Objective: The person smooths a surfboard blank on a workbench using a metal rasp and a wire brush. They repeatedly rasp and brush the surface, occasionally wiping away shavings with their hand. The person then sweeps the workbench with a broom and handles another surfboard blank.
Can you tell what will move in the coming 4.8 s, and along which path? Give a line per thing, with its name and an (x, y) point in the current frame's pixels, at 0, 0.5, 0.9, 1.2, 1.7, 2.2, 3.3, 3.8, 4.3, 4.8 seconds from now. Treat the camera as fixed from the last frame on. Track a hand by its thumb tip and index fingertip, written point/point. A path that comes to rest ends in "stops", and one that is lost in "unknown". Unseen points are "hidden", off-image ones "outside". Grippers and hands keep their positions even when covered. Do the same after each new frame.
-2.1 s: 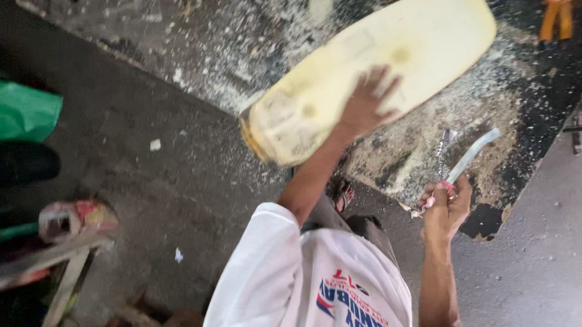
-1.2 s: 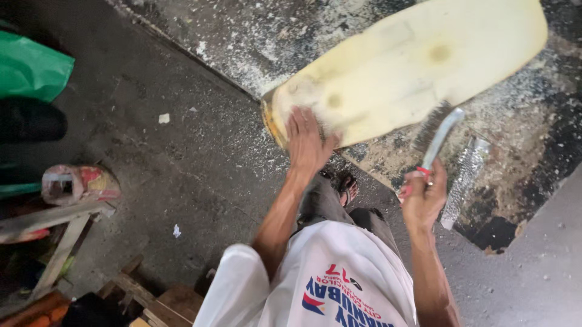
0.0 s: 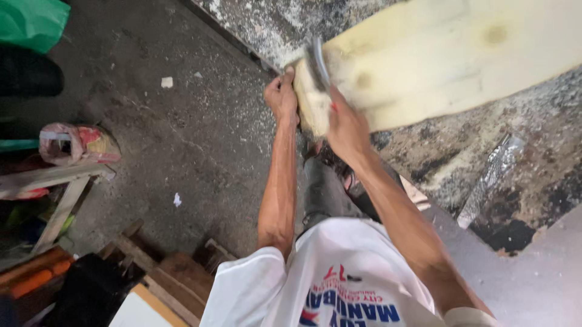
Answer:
red-handled wire brush: (326, 84) (319, 79) (325, 89) (340, 158) (340, 154) (340, 124) (330, 109) (330, 74) (318, 74) (338, 96)
right hand: (332, 118)/(332, 92) (330, 119)/(331, 93) (336, 127)/(335, 103) (342, 165)/(341, 141) (343, 164)/(343, 139) (343, 146)/(343, 120) (334, 114)/(331, 92) (337, 107)/(333, 82) (333, 102)/(330, 78) (338, 108)/(335, 87)

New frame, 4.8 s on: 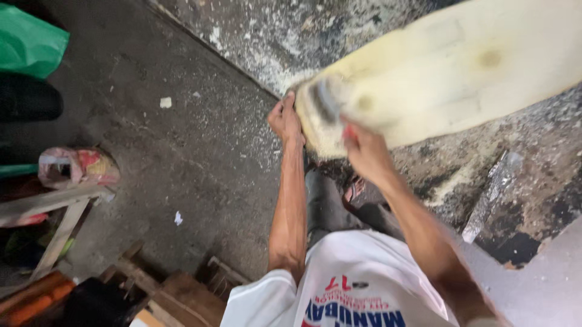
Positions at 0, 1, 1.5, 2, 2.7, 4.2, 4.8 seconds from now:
pale yellow foam blank: (446, 76) (446, 74) (442, 75) (442, 75) (454, 91) (442, 97) (418, 86)
red-handled wire brush: (337, 115) (323, 114) (340, 160) (442, 187) (465, 207) (489, 235) (490, 231)
left hand: (290, 94)/(296, 97) (290, 92)/(294, 91) (288, 92)/(293, 93) (292, 103)/(302, 105) (398, 186)/(395, 155) (424, 76)/(404, 34) (406, 46)/(386, 57)
right hand: (338, 127)/(334, 107) (337, 138)/(332, 115) (348, 169)/(344, 147) (429, 207)/(450, 187) (449, 221)/(466, 211) (462, 241)/(468, 243) (462, 236)/(472, 239)

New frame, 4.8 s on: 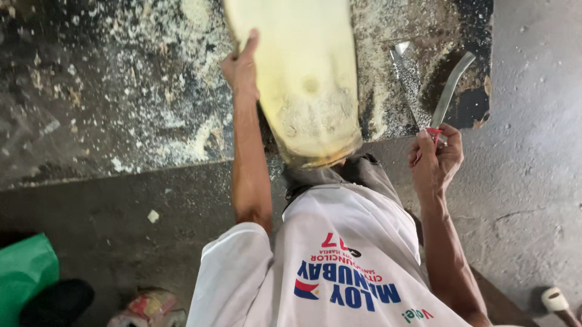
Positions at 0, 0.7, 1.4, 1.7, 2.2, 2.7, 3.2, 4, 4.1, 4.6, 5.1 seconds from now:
pale yellow foam blank: (296, 50) (222, 71) (228, 68) stops
red-handled wire brush: (440, 111) (383, 93) (350, 134) (358, 93) (354, 113) (348, 140) (340, 152) (341, 151) (340, 148) (333, 159) (333, 158)
left hand: (257, 33)/(253, 52) (301, 112)/(279, 95) (341, 87)/(340, 59) (342, 86)/(343, 58) (346, 87)/(345, 57) (343, 86)/(343, 58) (341, 87)/(341, 58) (338, 86)/(337, 56) (337, 84)/(336, 56) (335, 83)/(334, 54) (332, 82)/(331, 53)
right hand: (424, 133)/(434, 128) (389, 121)/(390, 95) (351, 163)/(352, 137) (348, 136)/(354, 107) (349, 147)/(352, 116) (344, 162)/(347, 135) (339, 174)/(345, 150) (329, 174)/(339, 160) (328, 176)/(339, 162) (321, 176)/(331, 163) (319, 178)/(326, 166)

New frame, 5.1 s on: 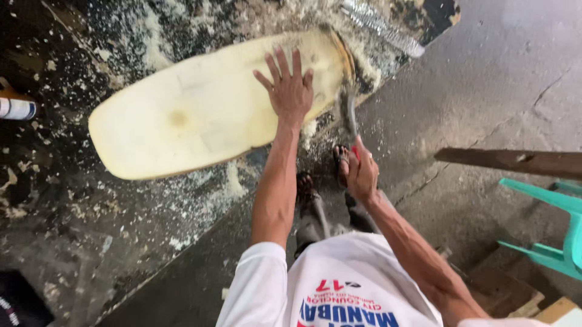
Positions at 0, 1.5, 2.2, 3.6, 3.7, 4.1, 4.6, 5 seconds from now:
pale yellow foam blank: (222, 104) (224, 104) (229, 101) (247, 79) (247, 79) (234, 101) (222, 114) (222, 114)
red-handled wire brush: (352, 129) (430, 80) (412, 63) outside outside outside stops
left hand: (311, 68)/(295, 46) (359, 129)/(335, 107) (307, 64)/(283, 30) (267, 202)/(278, 177) (267, 199)/(273, 174) (237, 223)/(236, 200) (265, 49)/(221, 29) (198, 35)/(170, 46)
right hand: (350, 154)/(350, 140) (415, 109)/(419, 93) (411, 90)/(413, 78) (406, 3)/outside (397, 29)/(404, 12) (392, 46)/(398, 17) (401, 23)/(412, 1) (403, 30)/(411, 9)

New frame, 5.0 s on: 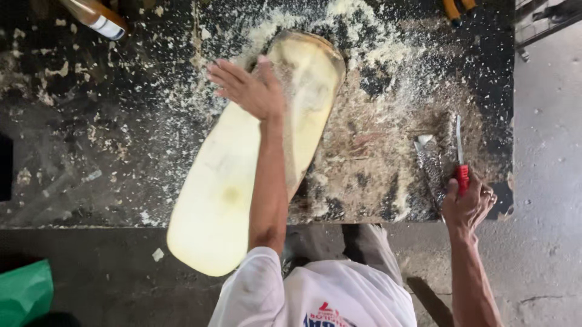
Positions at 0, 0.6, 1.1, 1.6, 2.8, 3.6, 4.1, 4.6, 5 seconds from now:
pale yellow foam blank: (253, 154) (253, 154) (253, 154) (262, 145) (291, 151) (300, 154) stops
perforated metal rasp: (432, 173) (432, 173) (432, 173) (439, 175) (294, 196) (272, 258) (269, 246) (273, 237) (263, 255)
left hand: (287, 69)/(259, 59) (290, 78)/(260, 57) (248, 115)/(212, 109) (177, 237)/(199, 210) (252, 230)/(263, 207) (262, 225)/(277, 201) (267, 219)/(280, 201) (264, 216)/(275, 197) (266, 216)/(280, 196)
right hand: (452, 178)/(470, 168) (452, 181)/(463, 171) (467, 163)/(479, 152) (442, 175)/(451, 159) (314, 171)/(310, 157) (296, 206)/(296, 205) (277, 204)/(282, 187) (284, 192)/(272, 181) (283, 209)/(273, 202)

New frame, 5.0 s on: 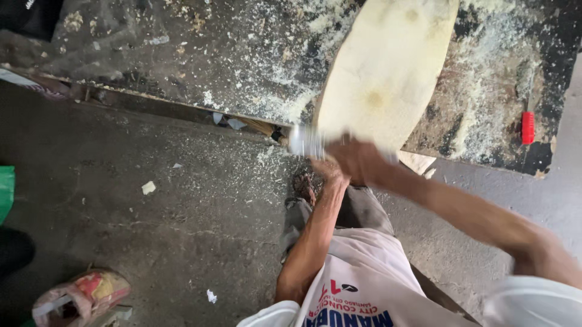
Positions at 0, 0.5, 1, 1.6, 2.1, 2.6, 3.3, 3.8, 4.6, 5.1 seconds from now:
pale yellow foam blank: (389, 65) (390, 68) (387, 69) (379, 76) (376, 76) (372, 76) (375, 77) (383, 73) stops
perforated metal rasp: (342, 149) (352, 98) (350, 106) (384, 157) (365, 189) (374, 187) (392, 126) (357, 151) (332, 152) (324, 132)
left hand: (309, 146)/(325, 131) (307, 147)/(320, 132) (303, 151)/(317, 137) (300, 162)/(317, 141) (297, 160)/(318, 135) (293, 162)/(309, 137) (299, 158)/(315, 136) (299, 143)/(322, 122) (302, 140)/(324, 124) (301, 145)/(317, 132)
right hand: (340, 133)/(330, 124) (344, 98)/(345, 93) (349, 102)/(341, 92) (392, 139)/(389, 134) (384, 165)/(378, 160) (392, 173)/(385, 167) (384, 122)/(385, 118) (352, 138)/(348, 128) (324, 147)/(314, 143) (332, 80)/(327, 68)

